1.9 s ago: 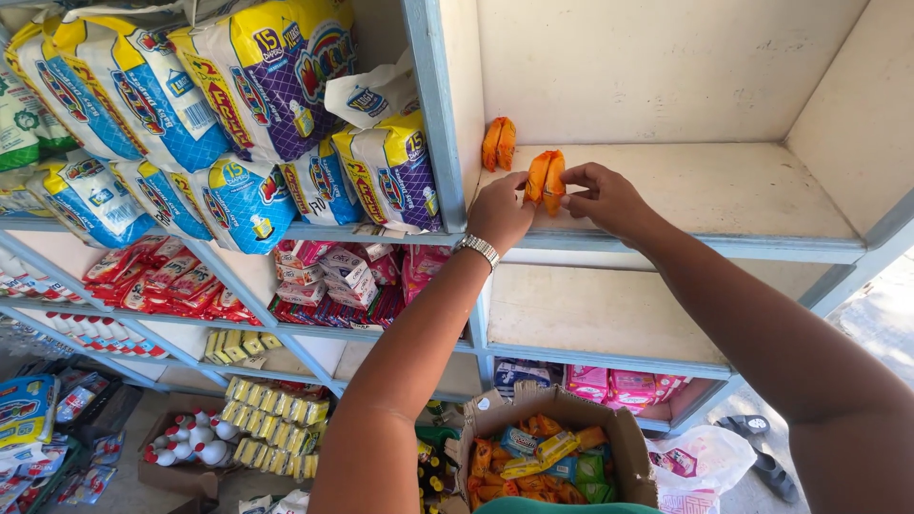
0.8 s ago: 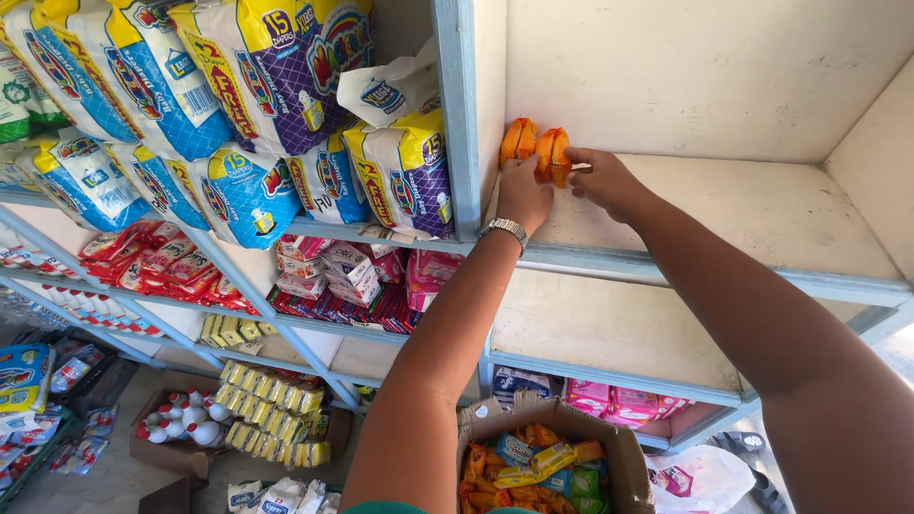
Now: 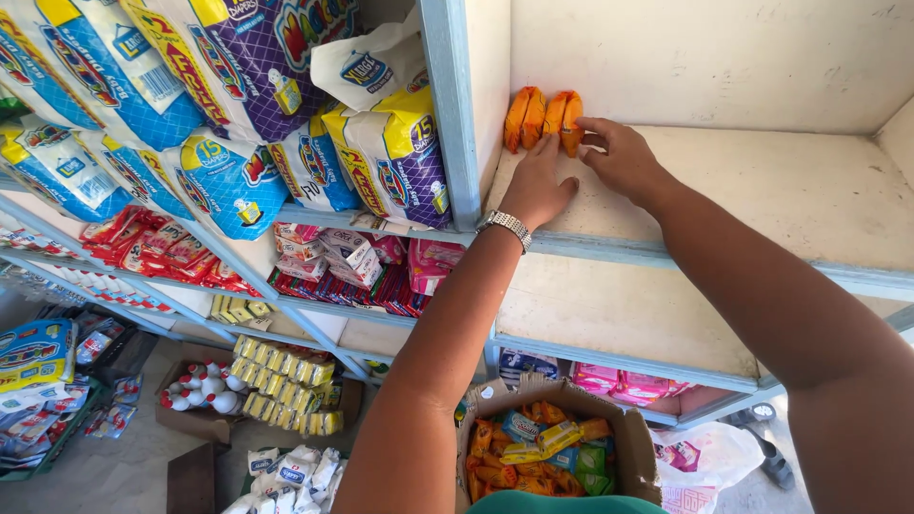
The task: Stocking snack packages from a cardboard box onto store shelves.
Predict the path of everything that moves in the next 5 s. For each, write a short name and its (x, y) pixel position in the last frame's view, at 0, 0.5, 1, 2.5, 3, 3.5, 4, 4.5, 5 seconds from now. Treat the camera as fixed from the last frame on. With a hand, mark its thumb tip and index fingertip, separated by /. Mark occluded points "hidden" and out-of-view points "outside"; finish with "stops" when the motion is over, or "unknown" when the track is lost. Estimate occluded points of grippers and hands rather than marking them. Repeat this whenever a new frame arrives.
left hand: (575, 182)/(552, 133) (577, 183)/(556, 133) (574, 177)/(553, 127) (583, 439)/(599, 418) (506, 433)/(514, 413) (484, 468)/(494, 450) (493, 490)/(493, 487) (531, 468)/(529, 456) (544, 478)/(542, 466)
right hand: (584, 155)/(577, 122) (583, 159)/(586, 120) (573, 153)/(595, 118) (705, 397)/(703, 384) unknown

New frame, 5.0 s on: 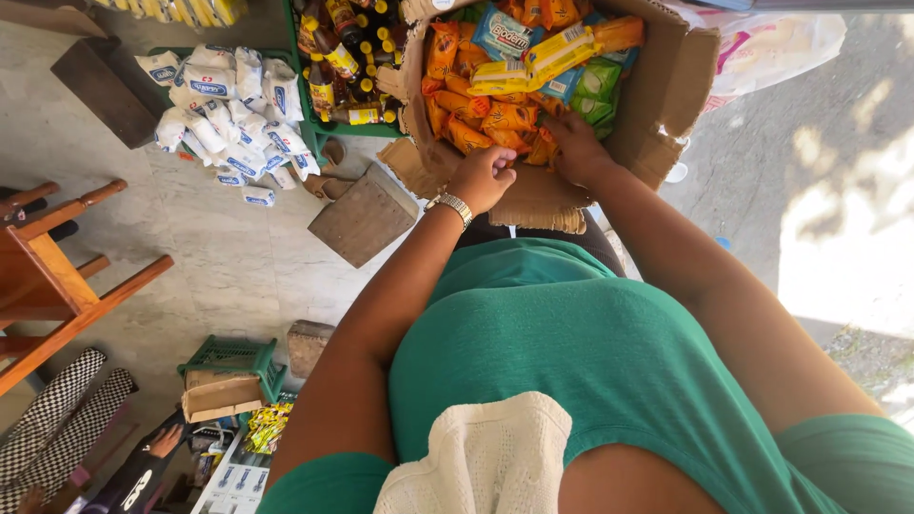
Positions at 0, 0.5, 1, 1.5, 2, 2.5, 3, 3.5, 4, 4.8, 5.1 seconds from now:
orange twin snack pack: (543, 147) (546, 150) (530, 160) (525, 149) (525, 146) (541, 129) (554, 122) (575, 126) (585, 109) (593, 98) (583, 106)
left hand: (514, 174)/(512, 157) (514, 172)/(511, 155) (516, 174)/(512, 127) (512, 163)/(511, 133) (519, 159)/(514, 141) (492, 138)/(497, 124) (488, 135)/(507, 114) (493, 134)/(519, 117) (496, 146)/(522, 103) (547, 169)/(550, 95) (554, 177)/(553, 101)
right hand: (559, 159)/(544, 117) (562, 152)/(547, 131) (541, 148)/(533, 139) (538, 138)/(544, 119) (542, 144)/(546, 128) (594, 116)/(578, 116) (640, 122)/(622, 102) (683, 118)/(664, 99) (698, 126)/(685, 93) (650, 152)/(647, 108) (618, 165)/(623, 116)

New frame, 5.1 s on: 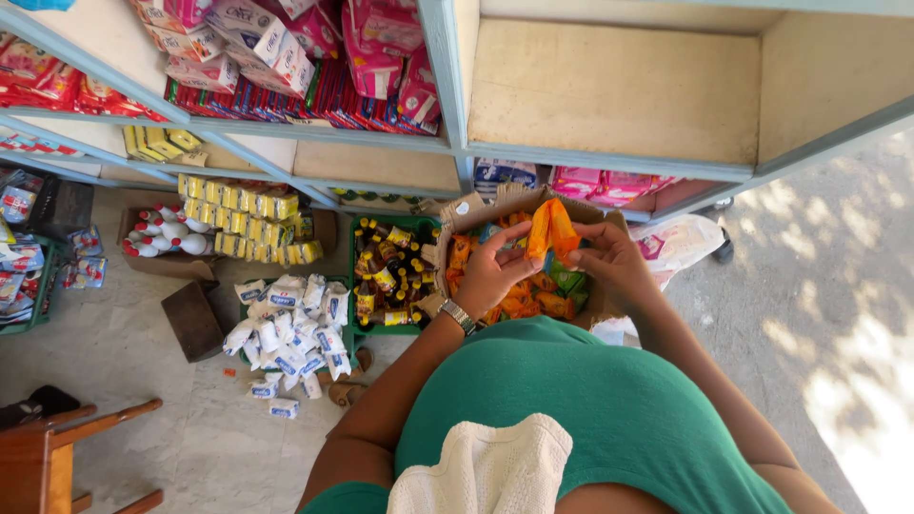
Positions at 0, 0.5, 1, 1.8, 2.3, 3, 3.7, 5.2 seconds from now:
orange twin snack pack: (551, 231) (549, 239) (561, 213) (716, 6) outside outside outside outside
left hand: (536, 262)/(531, 226) (535, 272)/(530, 230) (545, 258)/(538, 206) (642, 101)/outside outside outside outside outside
right hand: (575, 255)/(573, 232) (568, 264)/(570, 239) (580, 251)/(584, 219) (714, 104)/(753, 31) outside outside outside outside

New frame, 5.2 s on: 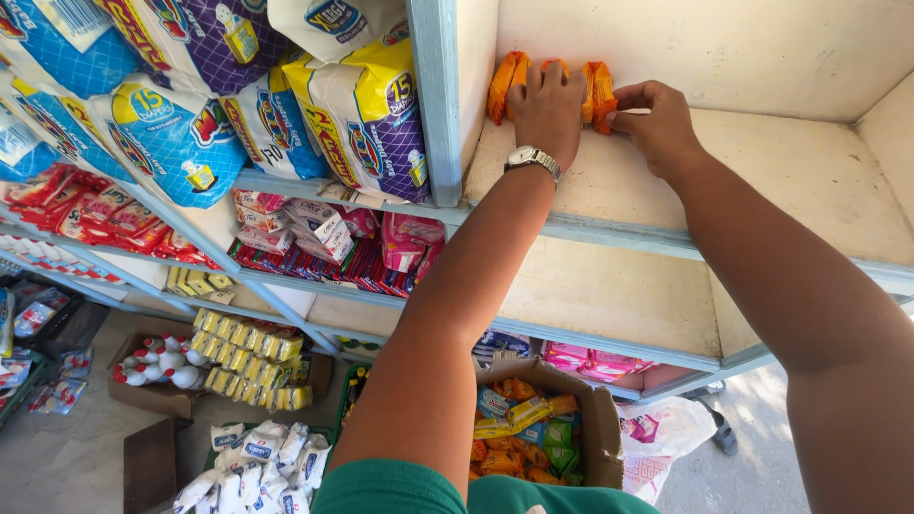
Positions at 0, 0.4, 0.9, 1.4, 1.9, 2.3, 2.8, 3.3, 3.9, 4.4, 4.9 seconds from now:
orange twin snack pack: hidden hidden hidden (511, 437) (511, 437) (511, 437) (511, 437) (519, 431) (521, 424) (510, 422) (527, 414)
left hand: (569, 101)/(577, 91) (577, 125)/(579, 97) (588, 113)/(581, 76) (523, 356)/(537, 338) (489, 417)/(490, 401) (497, 449)/(497, 434) (501, 458)/(504, 445) (502, 467)/(506, 448) (501, 461)/(505, 444) (486, 443)/(514, 415) (510, 448)/(515, 418)
right hand: (610, 118)/(613, 98) (615, 118)/(619, 96) (673, 82)/(691, 87) unknown

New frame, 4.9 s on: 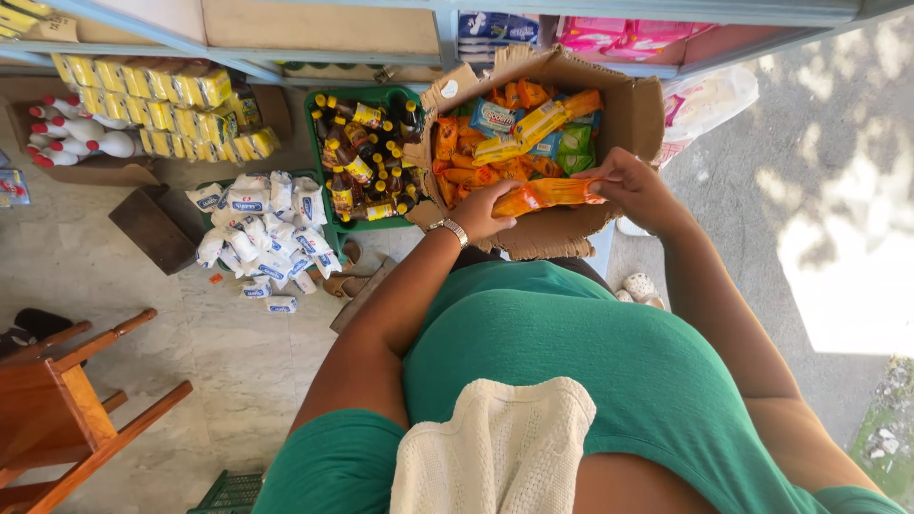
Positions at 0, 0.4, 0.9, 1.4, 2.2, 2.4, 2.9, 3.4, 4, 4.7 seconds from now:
orange twin snack pack: (544, 194) (564, 187) (573, 172) (563, 161) (534, 207) (539, 210) (544, 214) (552, 209) (760, 173) hidden
left hand: (519, 225)/(520, 189) (516, 216)/(514, 185) (499, 191)/(505, 165) (511, 184)/(508, 153) (526, 214)/(511, 188) (527, 221)/(518, 192) (533, 226)/(521, 193) (536, 227)/(526, 192) (647, 203)/(657, 138) unknown
right hand: (592, 190)/(601, 184) (628, 172)/(634, 167) (649, 156)/(647, 142) (619, 152)/(618, 145) (545, 211)/(549, 198) (547, 213)/(550, 200) (551, 210)/(554, 197) (560, 209)/(563, 197) (694, 185)/(723, 168) unknown

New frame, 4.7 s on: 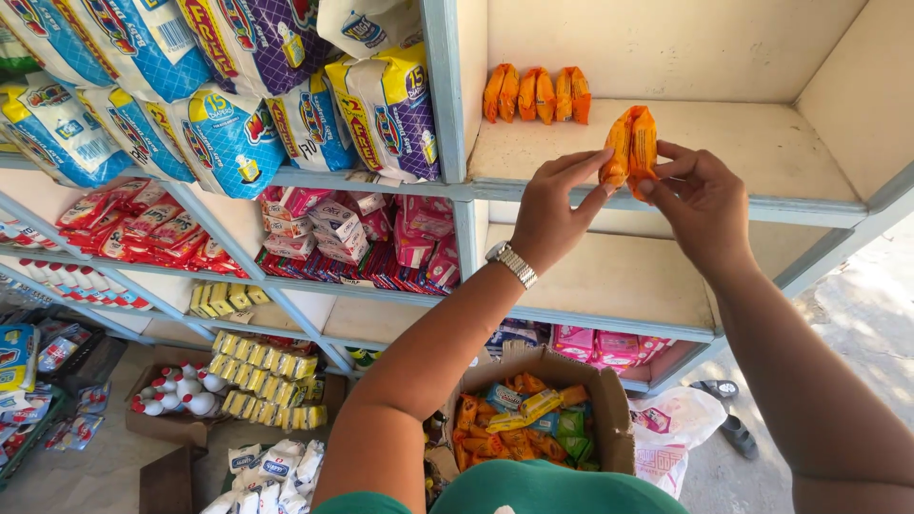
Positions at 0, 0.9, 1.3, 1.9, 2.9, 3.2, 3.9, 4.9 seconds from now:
orange twin snack pack: (630, 150) (623, 132) (618, 123) (609, 101) (594, 104) stops
left hand: (608, 191)/(609, 149) (603, 158)/(608, 127) (608, 156)/(603, 118) (600, 153)/(592, 110) (614, 167)/(583, 123) (615, 163)/(582, 121) (606, 161)/(591, 116) (597, 160)/(591, 107)
right hand: (645, 184)/(656, 175) (640, 154)/(649, 148) (636, 143)/(644, 137) (625, 125)/(632, 117) (609, 131)/(606, 102) (612, 128)/(612, 103) (604, 130)/(605, 101) (608, 135)/(618, 98)

